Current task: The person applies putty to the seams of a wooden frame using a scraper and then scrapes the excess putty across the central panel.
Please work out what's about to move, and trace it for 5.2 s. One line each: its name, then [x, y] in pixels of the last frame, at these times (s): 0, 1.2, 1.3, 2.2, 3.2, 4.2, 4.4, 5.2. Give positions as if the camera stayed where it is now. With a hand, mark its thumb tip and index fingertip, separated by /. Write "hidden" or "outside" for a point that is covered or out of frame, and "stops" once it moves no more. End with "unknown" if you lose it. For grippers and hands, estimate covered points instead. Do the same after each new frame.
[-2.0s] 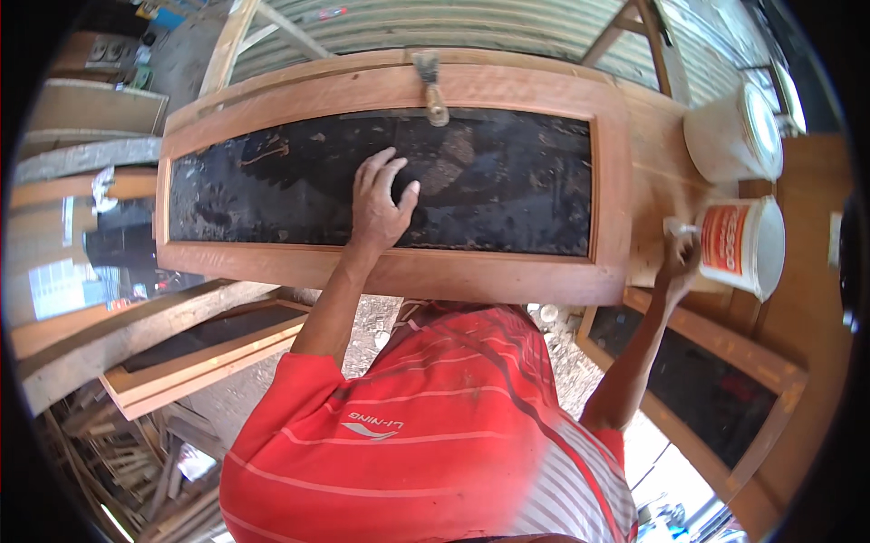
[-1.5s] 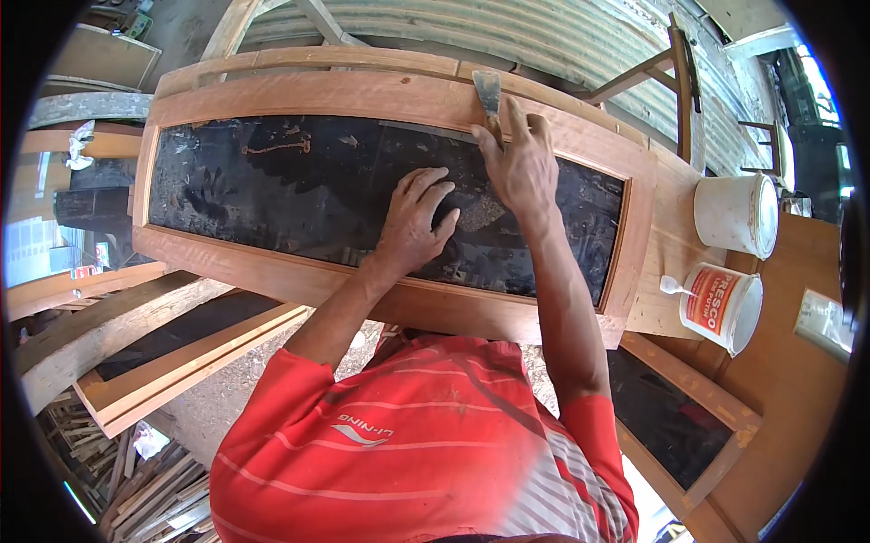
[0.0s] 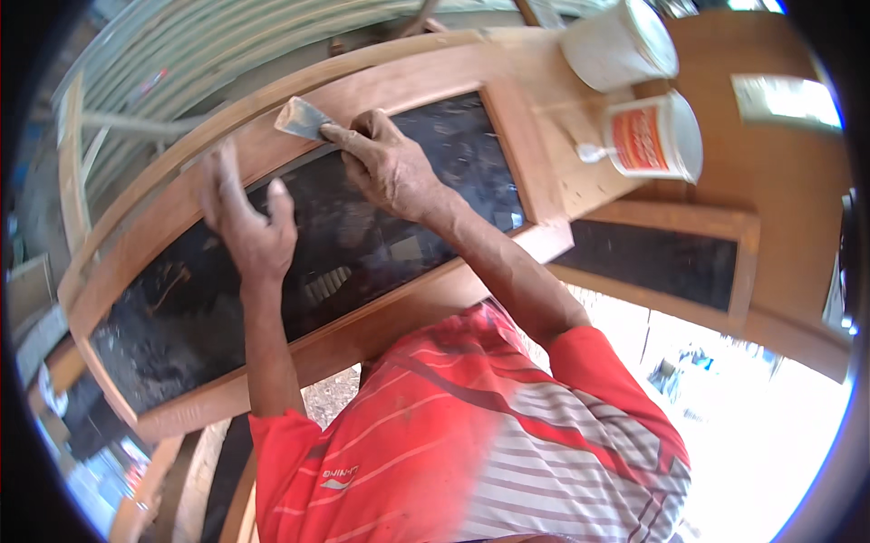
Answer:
metal scraper with wooden handle: [321, 128] [606, 234] [586, 243] [560, 187] [719, 177] [615, 153] [618, 175] [618, 175]
small white glue bottle with nozzle: [590, 152] [590, 152] [590, 152] [590, 152] [590, 152] [602, 159] [605, 189] [595, 216]
left hand: [273, 182]/[229, 139] [509, 219]/[507, 178] [520, 215]/[521, 169] [525, 201]/[536, 153] [499, 240]/[490, 203] [497, 231]/[480, 204] [494, 231]/[475, 204] [496, 231]/[470, 208]
right hand: [352, 162]/[328, 128] [603, 258]/[603, 239] [581, 267]/[582, 248] [559, 211]/[557, 192] [707, 195]/[713, 177] [590, 159]/[589, 152] [589, 196]/[588, 178] [583, 215]/[580, 205]

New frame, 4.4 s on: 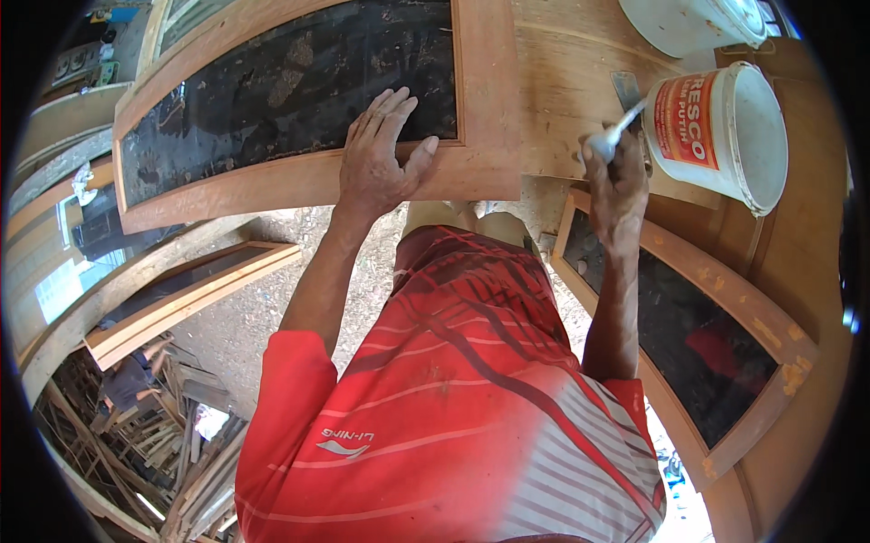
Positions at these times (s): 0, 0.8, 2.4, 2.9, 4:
small white glue bottle with nozzle: [606, 141] [568, 168] [561, 163] [561, 158] [558, 153]
right hand: [584, 148]/[599, 131] [563, 167]/[570, 157] [564, 158]/[571, 160] [563, 153]/[572, 159] [563, 150]/[571, 152]

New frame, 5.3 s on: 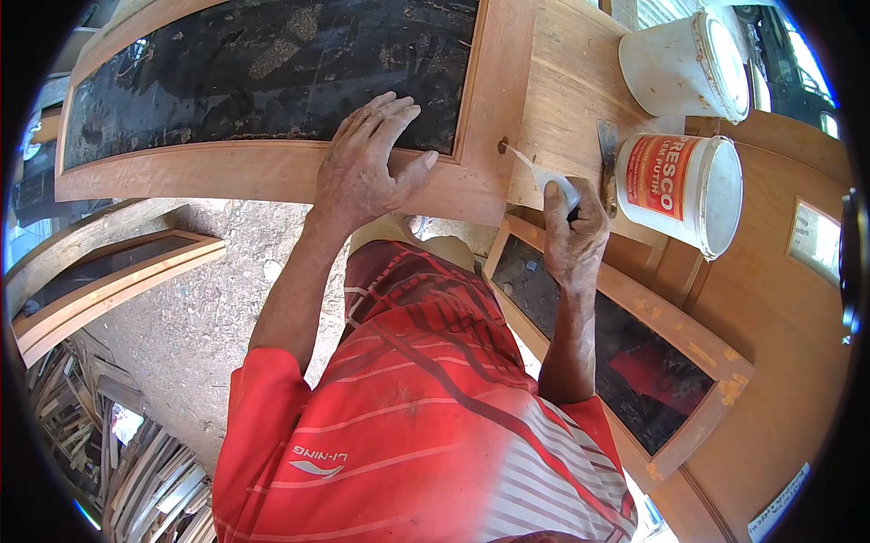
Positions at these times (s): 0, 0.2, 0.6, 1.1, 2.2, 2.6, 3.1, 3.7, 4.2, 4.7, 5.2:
small white glue bottle with nozzle: [556, 189] [556, 182] [546, 159] [544, 157] [554, 156] [584, 145] [578, 144] [582, 103] [570, 99] [559, 84] [500, 54]
right hand: [552, 184]/[553, 190] [552, 178]/[553, 181] [541, 158]/[543, 163] [540, 154]/[542, 162] [553, 157]/[549, 151] [577, 150]/[587, 144] [574, 147]/[582, 143] [581, 99]/[578, 101] [573, 97]/[566, 97] [562, 84]/[554, 86] [515, 64]/[509, 65]

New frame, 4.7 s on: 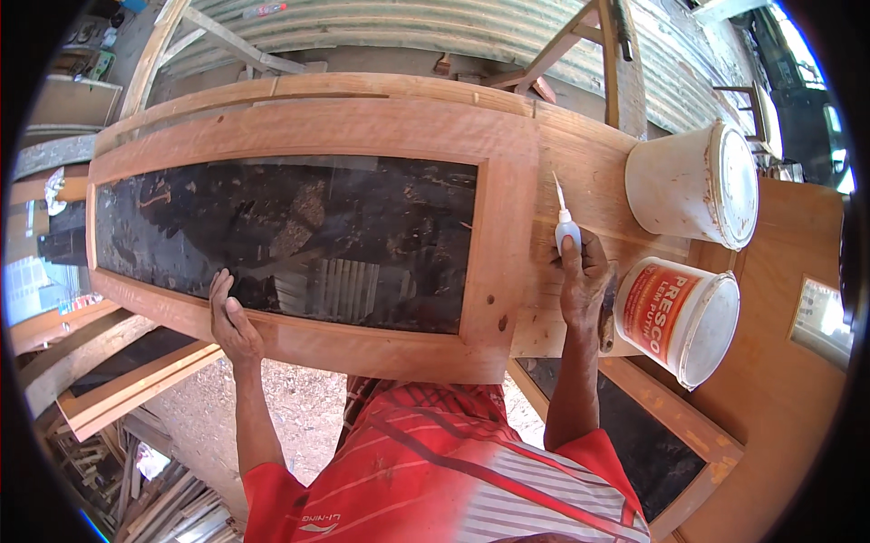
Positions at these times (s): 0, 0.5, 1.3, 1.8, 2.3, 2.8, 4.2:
small white glue bottle with nozzle: [567, 232] [465, 228] [593, 181] [593, 164] [589, 159] [588, 159] [595, 165]
left hand: [228, 300]/[229, 279] [259, 307]/[263, 301] [263, 300]/[260, 299] [263, 297]/[258, 298] [259, 295]/[255, 296] [257, 293]/[254, 296] [265, 292]/[260, 295]
right hand: [569, 236]/[562, 230] [521, 238]/[517, 229] [596, 173]/[588, 181] [585, 153]/[579, 162] [580, 150]/[579, 155] [578, 151]/[577, 155] [604, 167]/[601, 162]

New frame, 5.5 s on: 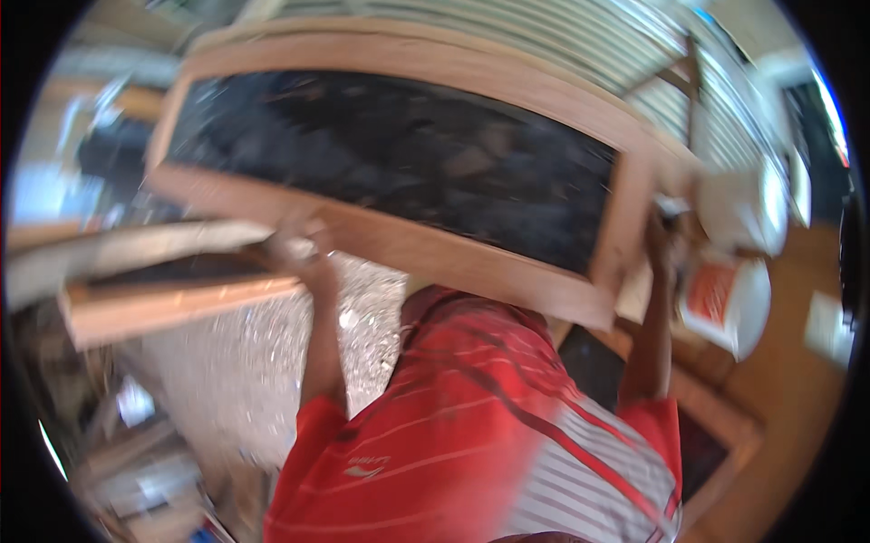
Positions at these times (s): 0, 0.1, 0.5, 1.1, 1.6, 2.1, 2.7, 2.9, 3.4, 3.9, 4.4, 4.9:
metal scraper with wooden handle: hidden hidden [677, 307] [677, 307] [676, 283] [673, 286] [644, 296] [637, 265] [624, 358] [629, 384] [620, 345] [595, 278]
left hand: [316, 224]/[301, 213] [287, 225]/[277, 217] [323, 199]/[317, 188] [518, 224]/[517, 205] [592, 189]/[596, 179] [609, 243]/[609, 236] [486, 265]/[498, 242] [480, 258]/[490, 242] [492, 248]/[495, 230] [572, 320]/[596, 290] [566, 286]/[577, 246] [495, 214]/[475, 165]
right hand: [655, 208]/[658, 209] [652, 210]/[656, 208] [655, 233]/[673, 226] [652, 259]/[674, 241] [648, 306]/[672, 292] [659, 310]/[678, 296] [631, 327]/[648, 308] [629, 296]/[643, 276] [620, 380]/[626, 364] [623, 401]/[630, 388] [613, 371]/[622, 355] [587, 314]/[604, 284]

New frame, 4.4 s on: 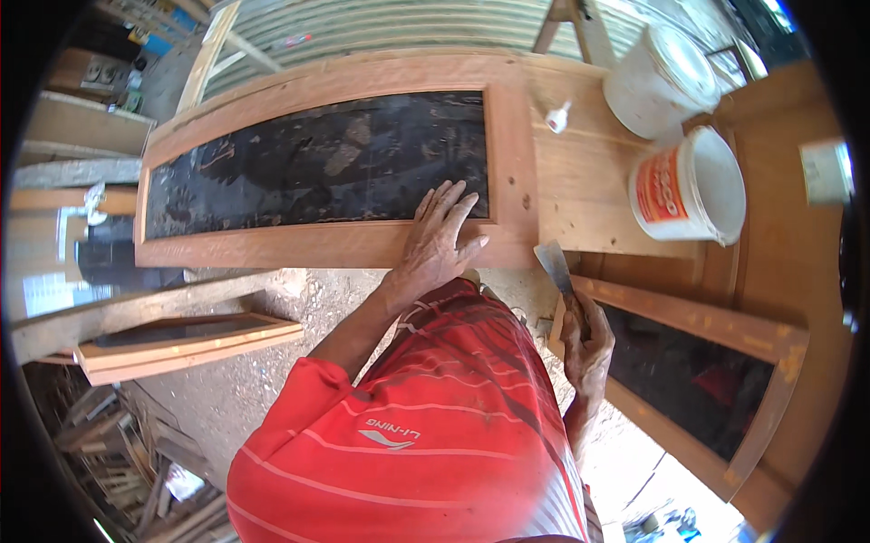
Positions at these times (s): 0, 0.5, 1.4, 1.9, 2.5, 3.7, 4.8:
metal scraper with wooden handle: [563, 281] [487, 213] [469, 177] [578, 55] [401, 201] [247, 147] [178, 168]
left hand: [479, 239]/[470, 194] [386, 195]/[355, 160] [388, 183]/[357, 157] [376, 181]/[352, 160] [302, 177]/[280, 155] [186, 227]/[179, 227] [148, 192]/[141, 199]
right hand: [569, 314]/[577, 294] [500, 256]/[501, 217] [498, 198]/[493, 173] [553, 138]/[572, 87] [411, 222]/[426, 199] [262, 144]/[259, 140] [189, 167]/[188, 162]

